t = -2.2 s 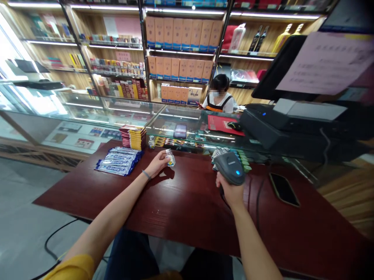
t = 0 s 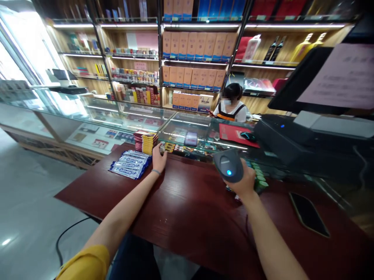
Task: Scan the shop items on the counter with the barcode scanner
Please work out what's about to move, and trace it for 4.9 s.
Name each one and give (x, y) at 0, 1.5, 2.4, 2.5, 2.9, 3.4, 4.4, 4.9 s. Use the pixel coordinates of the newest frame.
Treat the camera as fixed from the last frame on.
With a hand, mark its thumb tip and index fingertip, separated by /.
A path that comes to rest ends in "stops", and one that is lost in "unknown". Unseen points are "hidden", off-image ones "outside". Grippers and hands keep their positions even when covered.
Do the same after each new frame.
gray handheld barcode scanner: (228, 165) (201, 185) (226, 172) (241, 169) (309, 169) (319, 169) (228, 170) (204, 169)
small plastic-wrapped candy bottle: (162, 149) (174, 164) (176, 164) (179, 164) (219, 177) (238, 189) hidden (232, 192)
left hand: (167, 151)/(163, 142) (173, 161)/(173, 152) (175, 161)/(177, 158) (179, 161)/(180, 157) (218, 178)/(214, 166) (238, 197)/(236, 185) (162, 158)/(161, 152) (146, 144)/(147, 135)
right hand: (221, 171)/(229, 160) (202, 196)/(202, 184) (217, 181)/(220, 177) (229, 176)/(231, 179) (283, 170)/(286, 177) (293, 170)/(297, 178) (216, 176)/(220, 183) (197, 177)/(200, 177)

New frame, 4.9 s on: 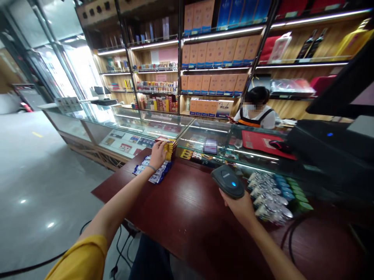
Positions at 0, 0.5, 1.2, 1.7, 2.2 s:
gray handheld barcode scanner: (228, 181) (218, 177) (221, 177) (211, 183) hidden
flat red and yellow box: (167, 142) (168, 143) (189, 163) (186, 163) (194, 162)
left hand: (166, 151)/(167, 142) (167, 147)/(172, 142) (188, 165)/(185, 163) (185, 166)/(183, 161) (192, 166)/(190, 162)
right hand: (219, 190)/(223, 190) (212, 186)/(214, 180) (217, 186)/(220, 177) (212, 194)/(213, 183) unknown

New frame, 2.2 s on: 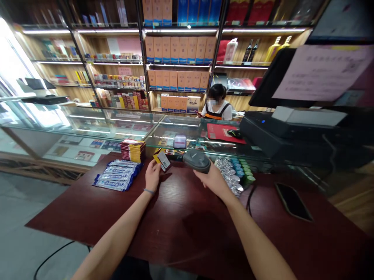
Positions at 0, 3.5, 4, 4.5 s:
gray handheld barcode scanner: hidden (185, 167) (178, 175) hidden
flat red and yellow box: (162, 159) (200, 167) (200, 167) hidden
left hand: (161, 163)/(159, 160) (153, 162)/(154, 160) (152, 162)/(153, 158) (160, 162)/(159, 160)

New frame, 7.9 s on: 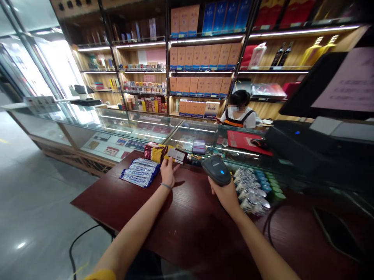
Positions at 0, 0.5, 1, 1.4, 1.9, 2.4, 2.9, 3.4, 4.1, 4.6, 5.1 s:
gray handheld barcode scanner: hidden (198, 177) (199, 177) (234, 161) (291, 159) (332, 162) (337, 161) (295, 160) (209, 171) stops
flat red and yellow box: (176, 156) (176, 163) (177, 163) (181, 162) (206, 164) (227, 173) stops
flat red and yellow box: hidden hidden hidden hidden hidden hidden hidden hidden (156, 147) (158, 147) (178, 163)
left hand: (171, 158)/(172, 157) (173, 165)/(175, 163) (174, 165)/(175, 162) (180, 166)/(179, 164) (206, 165)/(204, 163) (226, 178)/(226, 179) (227, 181)/(230, 179) (203, 168)/(207, 161) (158, 154)/(162, 146) (159, 152)/(162, 147) (175, 165)/(175, 164)

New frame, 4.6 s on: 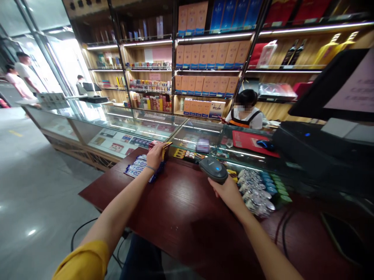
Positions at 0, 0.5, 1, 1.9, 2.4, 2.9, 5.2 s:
gray handheld barcode scanner: (214, 169) (215, 169) (203, 179) (220, 167) (249, 164) (284, 165) hidden
flat red and yellow box: (162, 145) (182, 161) (182, 162) (186, 164) (207, 161) (232, 174) (227, 172)
left hand: (163, 150)/(167, 145) (179, 163)/(179, 162) (178, 165)/(178, 162) (183, 165)/(181, 165) (207, 166)/(207, 164) (236, 181)/(238, 180) (173, 160)/(172, 161)

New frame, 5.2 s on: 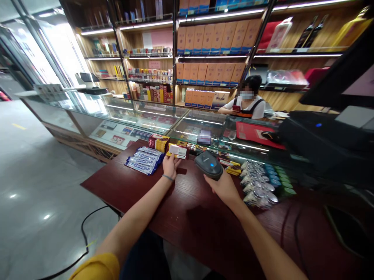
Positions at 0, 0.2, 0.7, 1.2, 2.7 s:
gray handheld barcode scanner: hidden (203, 166) (200, 172) (203, 168) (296, 153)
flat red and yellow box: (177, 152) (177, 156) (179, 156) (180, 155) (236, 164)
left hand: (174, 152)/(172, 152) (176, 158)/(174, 157) (177, 159)/(175, 157) (179, 157)/(176, 156) (236, 173)/(241, 168)

